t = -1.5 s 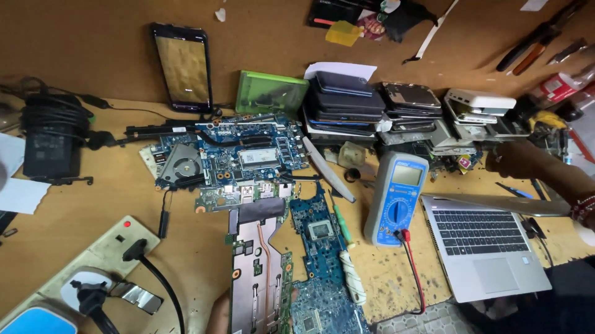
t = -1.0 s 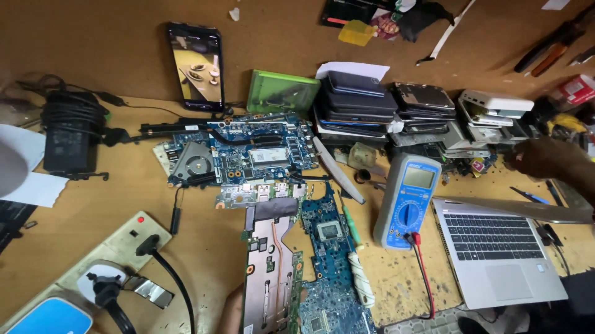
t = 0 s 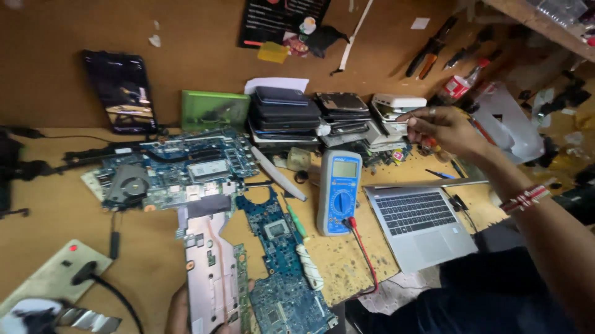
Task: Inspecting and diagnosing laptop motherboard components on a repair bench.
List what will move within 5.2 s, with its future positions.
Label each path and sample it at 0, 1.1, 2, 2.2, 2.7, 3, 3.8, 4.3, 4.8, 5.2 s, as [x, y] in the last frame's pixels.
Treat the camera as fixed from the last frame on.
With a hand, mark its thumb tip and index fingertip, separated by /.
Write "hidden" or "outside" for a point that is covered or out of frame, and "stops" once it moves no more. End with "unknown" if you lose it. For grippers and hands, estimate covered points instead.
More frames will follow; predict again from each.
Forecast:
green laptop motherboard with copper heat pipe: [212, 263] [251, 297] [257, 304] [258, 316] [264, 327] [252, 317] [248, 317] [244, 316] [241, 306] [239, 308]
red and yellow screwdriver: hidden outside outside [345, 328] [341, 325] [335, 317] [328, 308] [323, 306] stops
left hand: [214, 300]/[217, 269] outside/[218, 288] outside/[236, 291] outside/[249, 294] outside/[263, 296] outside/[248, 291] outside/[242, 290] outside/[236, 288] outside/[224, 289] outside/[222, 286]
right hand: [411, 122]/[400, 124] outside outside outside/[338, 314] outside/[333, 310] outside/[326, 301] [326, 310]/[324, 304] [324, 309]/[317, 302] stops

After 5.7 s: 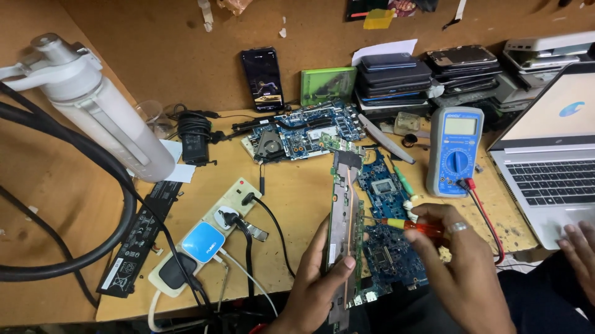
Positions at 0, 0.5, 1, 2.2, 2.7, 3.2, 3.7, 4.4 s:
green laptop motherboard with copper heat pipe: [345, 224] [341, 224] [340, 224] [324, 226] [323, 229] [323, 229] [324, 230] [328, 226]
red and yellow screwdriver: [415, 227] [411, 226] [409, 226] [412, 217] [384, 208] [374, 208] [378, 205] [416, 226]
left hand: [351, 253]/[333, 209] [347, 250]/[327, 209] [346, 250]/[326, 210] [333, 242]/[304, 209] [332, 243]/[305, 210] [334, 243]/[308, 206] [335, 243]/[312, 207] [342, 248]/[308, 213]
right hand: [410, 232]/[412, 217] [407, 231]/[408, 213] [408, 229]/[403, 215] [401, 220]/[402, 209] [374, 217]/[372, 207] [364, 213]/[358, 214] [366, 208]/[359, 213] [397, 233]/[438, 201]

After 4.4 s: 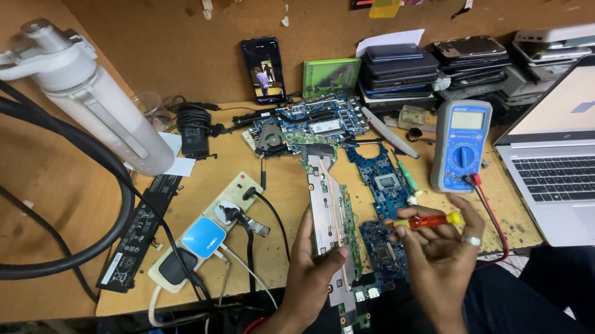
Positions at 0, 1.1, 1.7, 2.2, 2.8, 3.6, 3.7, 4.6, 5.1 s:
red and yellow screwdriver: [421, 222] [403, 245] [400, 243] [398, 245] [401, 246] [402, 242] [401, 242] [388, 238] [388, 238]
right hand: [401, 229]/[445, 197] [402, 249]/[411, 242] [397, 248]/[408, 244] [389, 248]/[395, 239] [408, 254]/[396, 259] [402, 239]/[398, 233] [399, 243]/[395, 235] [388, 238]/[383, 232] [386, 240]/[382, 230]

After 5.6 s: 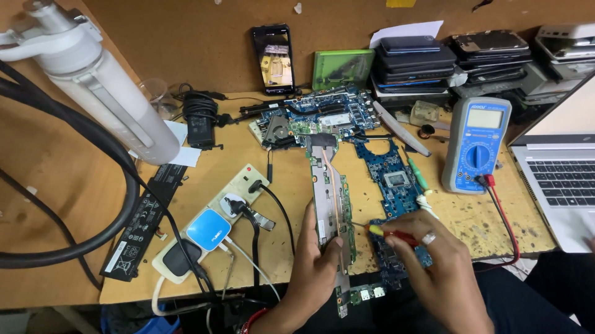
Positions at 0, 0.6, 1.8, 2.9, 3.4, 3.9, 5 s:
red and yellow screwdriver: [394, 235] [393, 231] [381, 235] [380, 234] [371, 235] [370, 233] [380, 223]
right hand: [389, 239]/[383, 228] [388, 235]/[384, 223] [380, 238]/[374, 232] [376, 241]/[370, 225] [377, 236]/[356, 244] [370, 236]/[360, 232] [375, 230]/[377, 214]

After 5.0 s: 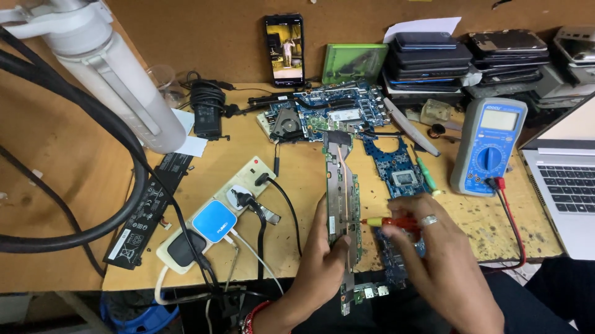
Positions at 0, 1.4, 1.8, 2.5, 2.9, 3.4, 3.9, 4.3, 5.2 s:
red and yellow screwdriver: [392, 223] [392, 229] [388, 230] [390, 232] [390, 233] [390, 235] [415, 227] [418, 205] [394, 202]
right hand: [387, 230]/[389, 214] [384, 237]/[381, 216] [388, 239]/[378, 230] [388, 239]/[387, 220] [384, 241]/[380, 225] [390, 239]/[381, 230] [400, 231]/[403, 218] [407, 205]/[403, 206] [380, 206]/[372, 208]

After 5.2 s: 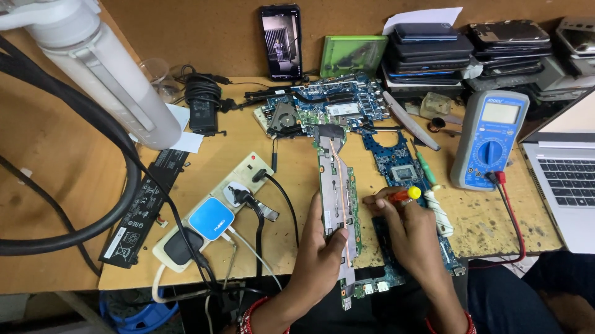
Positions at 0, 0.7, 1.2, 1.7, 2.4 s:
red and yellow screwdriver: [395, 197] [406, 210] [403, 211] [402, 207] [403, 213]
right hand: [380, 201]/[372, 202] [376, 216]/[385, 205] [380, 219]/[387, 202] [383, 217]/[390, 193] [372, 217]/[380, 188]

